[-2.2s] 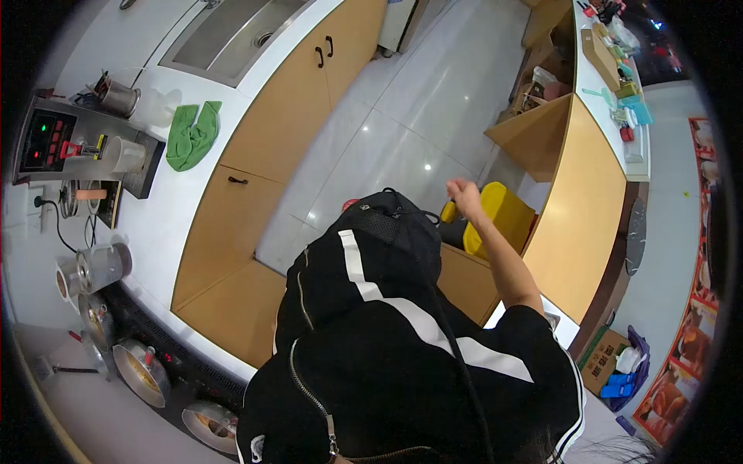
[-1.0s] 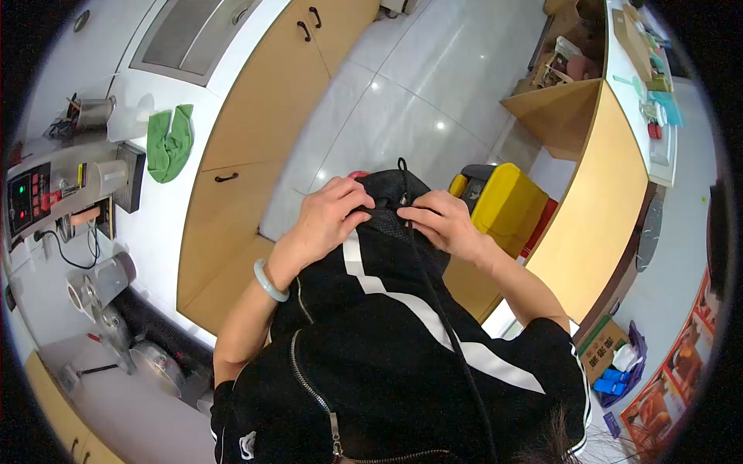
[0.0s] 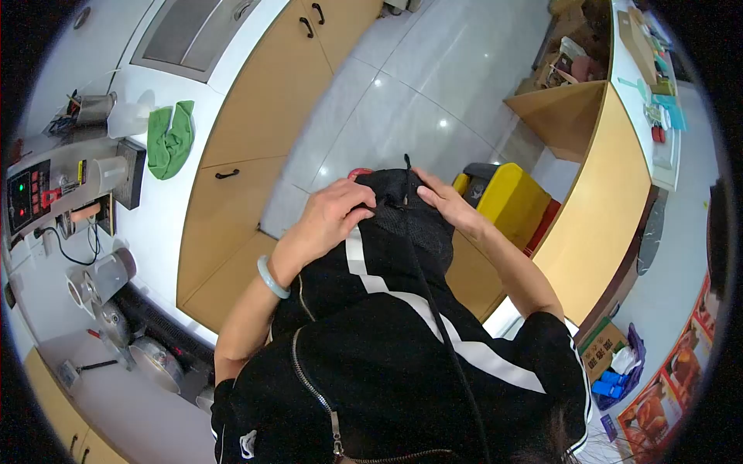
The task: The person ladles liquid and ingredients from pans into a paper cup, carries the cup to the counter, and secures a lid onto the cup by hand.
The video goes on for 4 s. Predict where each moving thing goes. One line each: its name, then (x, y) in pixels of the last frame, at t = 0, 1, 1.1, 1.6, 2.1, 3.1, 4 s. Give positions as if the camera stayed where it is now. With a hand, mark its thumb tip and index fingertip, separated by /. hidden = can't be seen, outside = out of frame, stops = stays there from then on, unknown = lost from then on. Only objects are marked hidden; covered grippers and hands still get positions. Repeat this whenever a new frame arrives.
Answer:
left hand: (367, 212)/(367, 200) (367, 204)/(370, 187) (362, 202)/(367, 190) (390, 215)/(395, 206) (386, 218)/(392, 214) (375, 227)/(381, 222) (439, 250)/(438, 235)
right hand: (421, 184)/(415, 169) (416, 192)/(413, 166) (417, 192)/(416, 165) (432, 222)/(431, 210) (423, 211)/(427, 207) (460, 245)/(464, 247) (460, 224)/(456, 231)

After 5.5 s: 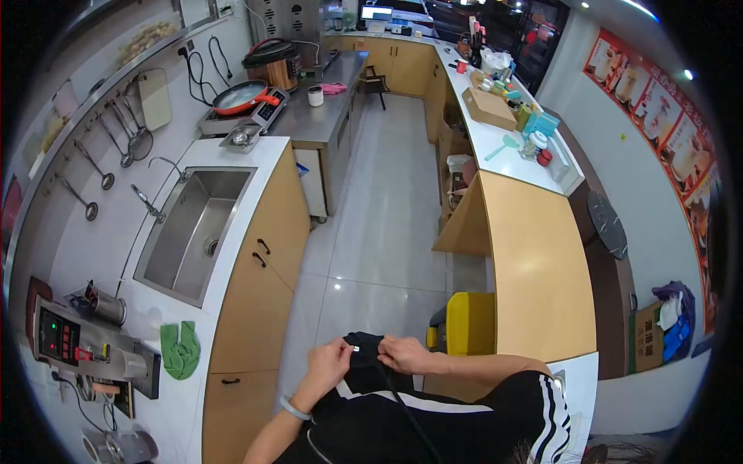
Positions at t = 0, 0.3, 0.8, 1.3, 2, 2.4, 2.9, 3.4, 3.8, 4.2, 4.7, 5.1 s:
left hand: (352, 348)/(346, 350) (347, 349)/(344, 353) (267, 390)/(259, 385) (310, 444)/(305, 450) outside outside outside outside outside outside outside outside
right hand: (379, 359)/(383, 351) (378, 360)/(382, 353) (373, 297)/(372, 296) (296, 411)/(297, 415) unknown

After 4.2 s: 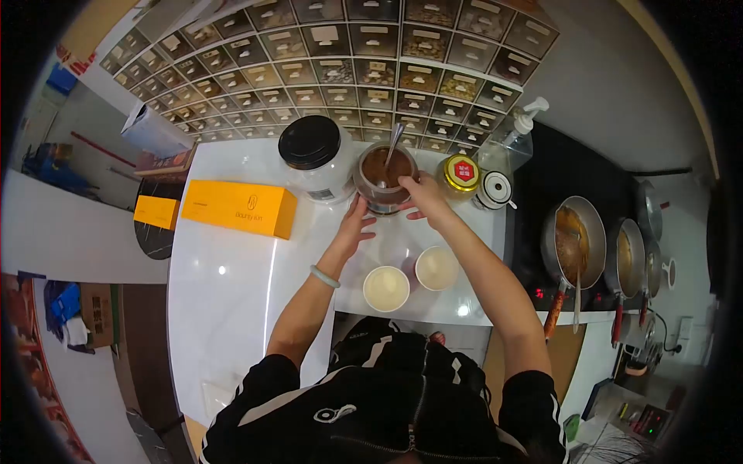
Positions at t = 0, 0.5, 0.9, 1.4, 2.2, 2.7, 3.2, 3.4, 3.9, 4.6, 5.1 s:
long metal ladle: (578, 282) (578, 282) (578, 282) (584, 271) (615, 281) (596, 266) (597, 251) (589, 251) (606, 272) (606, 264) (584, 278)
left hand: (362, 195)/(358, 195) (366, 205)/(356, 203) (465, 339)/(476, 330) (547, 315)/(544, 311) (555, 318)/(555, 310) (556, 319)/(555, 309) (557, 319)/(556, 312) (557, 319)/(556, 313) (556, 319)/(556, 311) (557, 319)/(556, 310) (554, 318)/(548, 307)
right hand: (399, 176)/(406, 177) (424, 205)/(431, 193) (594, 334)/(606, 320) (575, 316)/(581, 309) (621, 304)/(621, 298) (622, 281)/(615, 276) (593, 284)/(598, 278) (598, 280)/(599, 273) (633, 292)/(625, 288) (606, 299)/(609, 289) (616, 284)/(607, 284)

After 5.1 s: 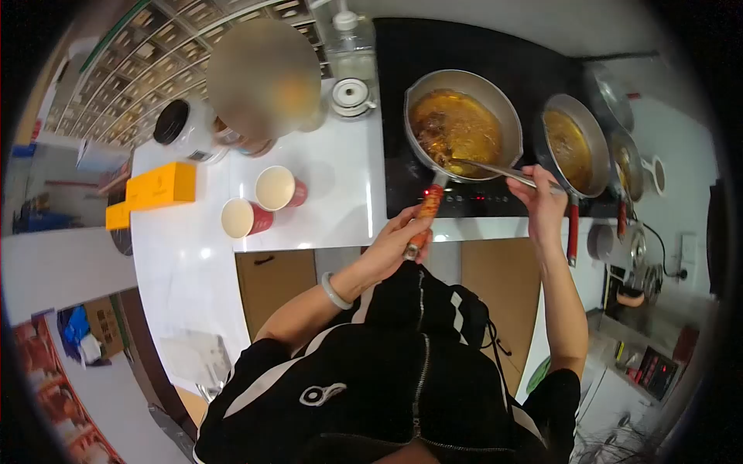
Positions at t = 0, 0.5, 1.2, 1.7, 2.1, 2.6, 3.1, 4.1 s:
red paper cup: (280, 188) (280, 188) (325, 176) (402, 161) (456, 131) (424, 108) (384, 123) (417, 148)
long metal ladle: (488, 167) (504, 146) (470, 136) (511, 153) (558, 122) (546, 149) (522, 145) (537, 127)
left hand: (425, 220)/(430, 209) (312, 203)/(269, 202) (357, 194)/(340, 173) (401, 190)/(376, 131) (453, 168)/(435, 102) (439, 145)/(399, 86) (408, 159)/(365, 110) (416, 180)/(393, 123)
right hand: (538, 167)/(525, 169) (530, 185)/(532, 177) (487, 158)/(488, 153) (563, 147)/(549, 149) (629, 116)/(612, 118) (555, 228)/(559, 207) (530, 190)/(527, 173) (595, 110)/(582, 115)

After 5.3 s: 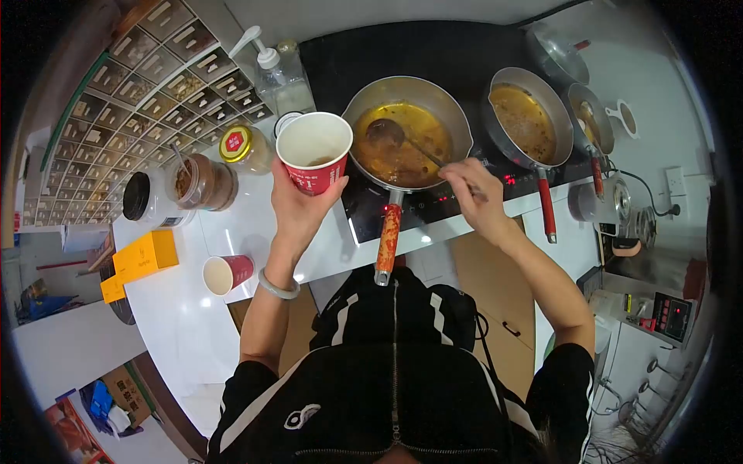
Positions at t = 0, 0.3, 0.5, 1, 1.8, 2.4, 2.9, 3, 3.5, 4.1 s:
red paper cup: (315, 152) (318, 160) (333, 168) (376, 147) (302, 154) (316, 161) (326, 166) (342, 172) (366, 146) (321, 151)
long metal ladle: (426, 153) (433, 163) (452, 149) (469, 123) (402, 162) (408, 145) (451, 160) (463, 147) (444, 156) (451, 137)
left hand: (344, 180)/(296, 145) (343, 188)/(297, 151) (352, 200)/(308, 155) (387, 182)/(346, 128) (333, 180)/(284, 147) unknown
right hand: (444, 181)/(444, 170) (478, 146)/(468, 151) (502, 126)/(491, 130) (545, 109)/(528, 114) (424, 192)/(424, 182) (437, 186)/(435, 174) (499, 140)/(489, 143) (521, 123)/(510, 126) (508, 211)/(494, 200) (473, 182)/(462, 168)

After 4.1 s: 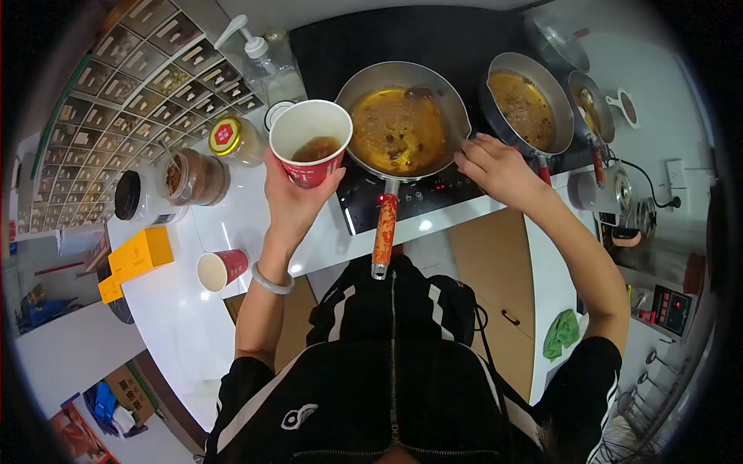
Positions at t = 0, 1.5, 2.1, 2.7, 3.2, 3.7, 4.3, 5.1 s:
red paper cup: (311, 142) (352, 128) (299, 135) (319, 151) (356, 148) (512, 279) (570, 320) (569, 316)
long metal ladle: (448, 124) (423, 156) (409, 121) (452, 147) (485, 152) (529, 366) (588, 415) (615, 391)
left hand: (341, 172)/(292, 134) (373, 161)/(323, 113) (331, 162)/(281, 130) (342, 182)/(297, 138) (373, 186)/(329, 121) (502, 308)/(516, 267) (562, 333)/(573, 306) (459, 251)/(444, 211)
right hand: (472, 171)/(460, 156) (491, 226)/(487, 210) (428, 170)/(423, 157) (509, 131)/(496, 134) (598, 170)/(566, 159) (503, 423)/(508, 421) (567, 458)/(570, 449) (598, 429)/(600, 423)

